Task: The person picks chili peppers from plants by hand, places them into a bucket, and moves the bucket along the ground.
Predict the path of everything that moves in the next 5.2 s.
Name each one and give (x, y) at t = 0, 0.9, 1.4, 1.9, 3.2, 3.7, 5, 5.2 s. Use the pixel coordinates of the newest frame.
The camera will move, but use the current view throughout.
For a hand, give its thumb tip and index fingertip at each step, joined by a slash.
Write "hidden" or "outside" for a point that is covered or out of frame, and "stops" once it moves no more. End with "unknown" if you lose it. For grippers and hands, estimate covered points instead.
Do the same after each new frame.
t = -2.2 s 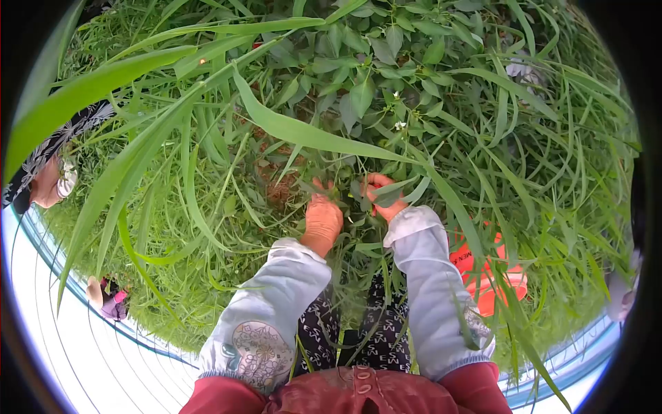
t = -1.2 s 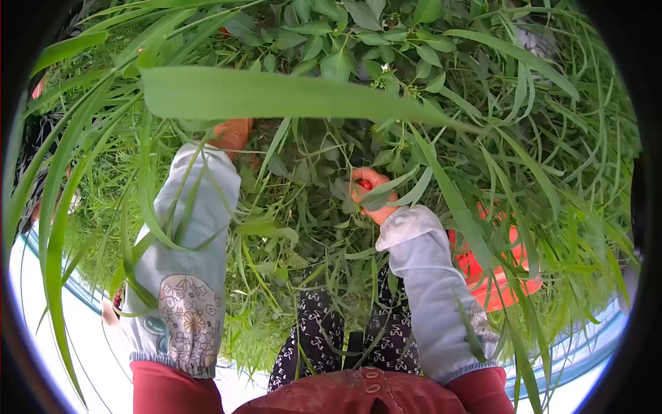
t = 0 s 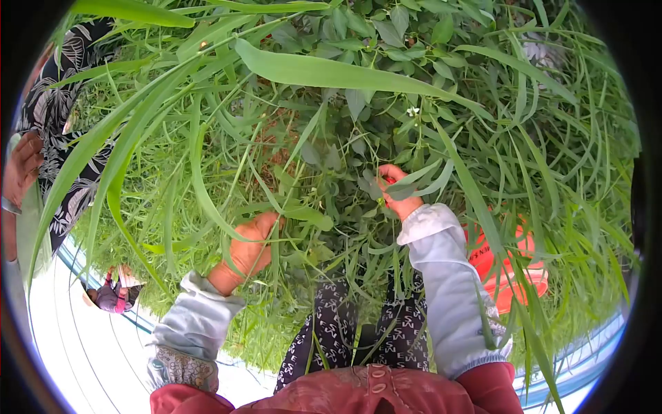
handful of red and green chili peppers: (385, 186) (378, 188) (372, 204) (366, 218) (406, 174) (363, 188) (413, 190) (418, 196)
left hand: (281, 237)/(278, 225) (353, 300)/(355, 292) (390, 135)/(391, 129) (362, 106)/(361, 104) (313, 153)/(313, 150) (320, 167)/(328, 165) (353, 123)/(355, 113) (357, 110)/(354, 101)
right hand: (370, 183)/(372, 176) (360, 186)/(362, 177) (318, 219)/(319, 209) (346, 222)/(346, 211) (388, 164)/(387, 147) (352, 177)/(350, 154) (411, 178)/(408, 177) (415, 183)/(411, 179)

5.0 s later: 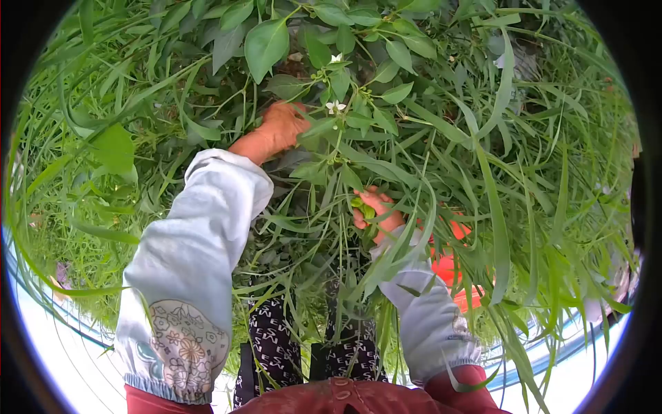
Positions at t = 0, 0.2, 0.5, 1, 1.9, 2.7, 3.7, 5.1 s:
handful of red and green chili peppers: (363, 209) (368, 216) (371, 219) (370, 218) (415, 214) (334, 171) (338, 183) (460, 298)
few small green chili peppers: hidden hidden hidden hidden (305, 145) (317, 146) hidden (464, 295)
left hand: (304, 131)/(307, 120) (311, 118)/(309, 109) (326, 123)/(325, 117) (338, 119)/(335, 116) (323, 140)/(318, 139) (336, 137)/(334, 139) (331, 155)/(331, 153) (475, 283)/(472, 285)
right hand: (362, 196)/(359, 194) (366, 201)/(362, 197) (372, 203)/(362, 194) (380, 209)/(360, 194) (415, 214)/(398, 200) (327, 154)/(328, 140) (331, 165)/(329, 160) (470, 290)/(458, 280)

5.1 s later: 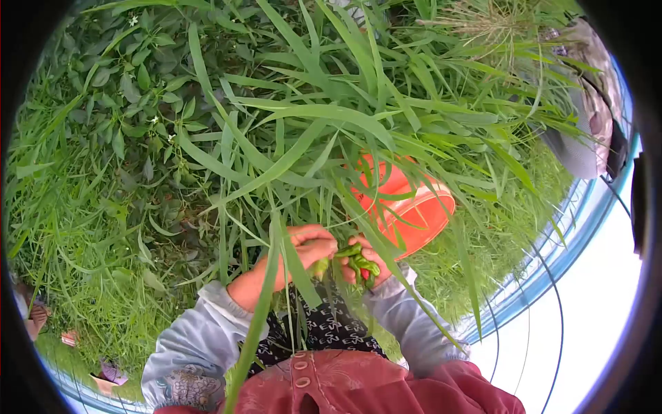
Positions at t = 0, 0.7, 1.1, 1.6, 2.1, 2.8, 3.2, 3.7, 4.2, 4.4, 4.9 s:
orange plastic bucket: (405, 207) (401, 217) (391, 203) (407, 200) (423, 212) (595, 93) outside outside outside outside outside
left hand: (331, 246)/(334, 249) (433, 190)/(444, 167) (274, 155)/(268, 123) (259, 233)/(265, 207) (217, 252)/(222, 228) (217, 239)/(214, 226) (254, 232)/(252, 223) outside/(360, 7) (317, 31)/(319, 18) (314, 40)/(321, 24) (238, 61)/(257, 53)
right hand: (366, 249)/(347, 242) (398, 257)/(389, 254) (385, 248)/(372, 240) (393, 235)/(386, 229) (428, 266)/(423, 256) (616, 254)/(611, 232) (513, 5)/(502, 3) (456, 9)/(447, 9) stops

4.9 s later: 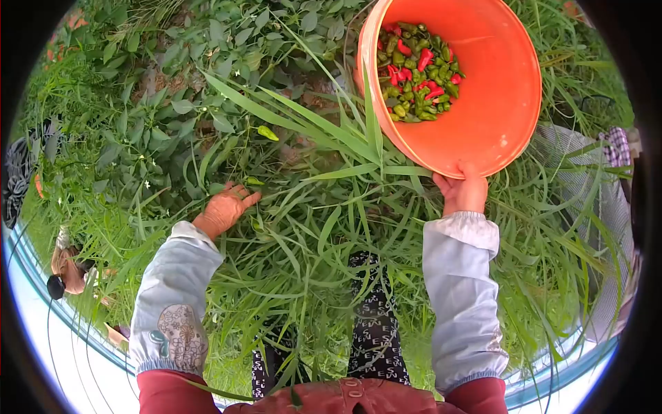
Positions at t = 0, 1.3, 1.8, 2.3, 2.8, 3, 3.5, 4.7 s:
orange plastic bucket: (449, 85) (422, 86) stops
handful of green chili peppers: hidden hidden hidden hidden hidden hidden (306, 205) (309, 219)
left hand: (241, 205)/(259, 193) (242, 214)/(254, 203) (243, 220)/(253, 207) (283, 155)/(286, 144) (274, 153)/(274, 144) (270, 165)/(270, 157) (283, 183)/(285, 172) (312, 137)/(312, 130)
right hand: (463, 159)/(459, 151) (247, 194)/(254, 193) (256, 189)/(254, 180) (248, 209)/(249, 193) (270, 246)/(266, 231) (265, 235)/(259, 223) (297, 201)/(300, 193) (315, 195)/(305, 193)

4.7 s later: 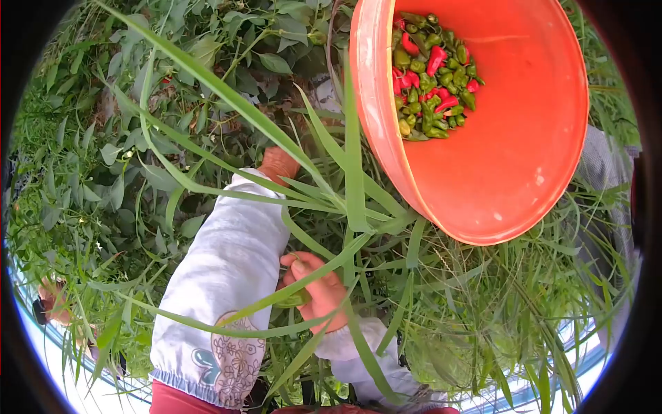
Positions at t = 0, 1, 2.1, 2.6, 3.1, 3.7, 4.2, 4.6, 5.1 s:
handful of green chili peppers: (293, 297) (262, 297) (260, 277) (258, 280) (257, 280) (257, 292) (262, 281) (271, 297) (250, 309)
left hand: (293, 161)/(293, 151) (222, 242)/(226, 226) (241, 275)/(246, 259) (229, 269)/(239, 239) (236, 210)/(236, 203) (229, 213)/(216, 186) (261, 294)/(261, 268) (141, 201)/(131, 182) (128, 281)/(105, 251)
right hand: (299, 265)/(285, 261) (253, 273)/(252, 259) (248, 284)/(258, 279) (251, 282)/(258, 258) (248, 286)/(254, 262) (258, 273)/(242, 251) (267, 270)/(254, 246) (274, 280)/(260, 255) (245, 300)/(232, 274)

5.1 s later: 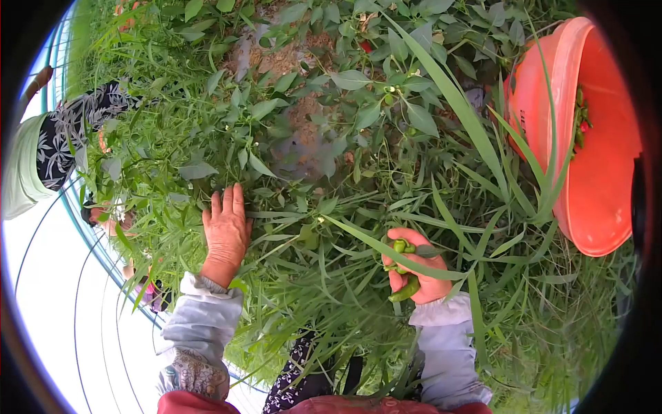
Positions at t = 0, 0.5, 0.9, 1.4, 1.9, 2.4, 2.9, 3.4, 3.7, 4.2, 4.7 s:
handful of green chili peppers: (402, 269) (393, 267) (393, 259) (395, 251) (402, 254) (400, 266) (400, 268) (402, 262) (403, 258) (412, 257) (411, 249)
left hand: (248, 221)/(235, 185) (281, 174)/(273, 173) (310, 122)/(306, 118) (277, 123)/(274, 117) (256, 134)/(262, 121) (311, 201)/(327, 182) (362, 280)/(380, 245) (408, 267)/(413, 220) (391, 261)/(381, 234) (382, 273)/(377, 270) (360, 282)/(344, 281)
right hand: (403, 259)/(392, 234) (390, 260)/(383, 234) (395, 251)/(389, 231) (394, 245)/(388, 226) (403, 245)/(396, 226) (402, 249)/(391, 229) (401, 248)/(391, 233) (392, 266)/(381, 250) (406, 250)/(394, 236) (413, 238)/(407, 233) (415, 235)/(410, 229)

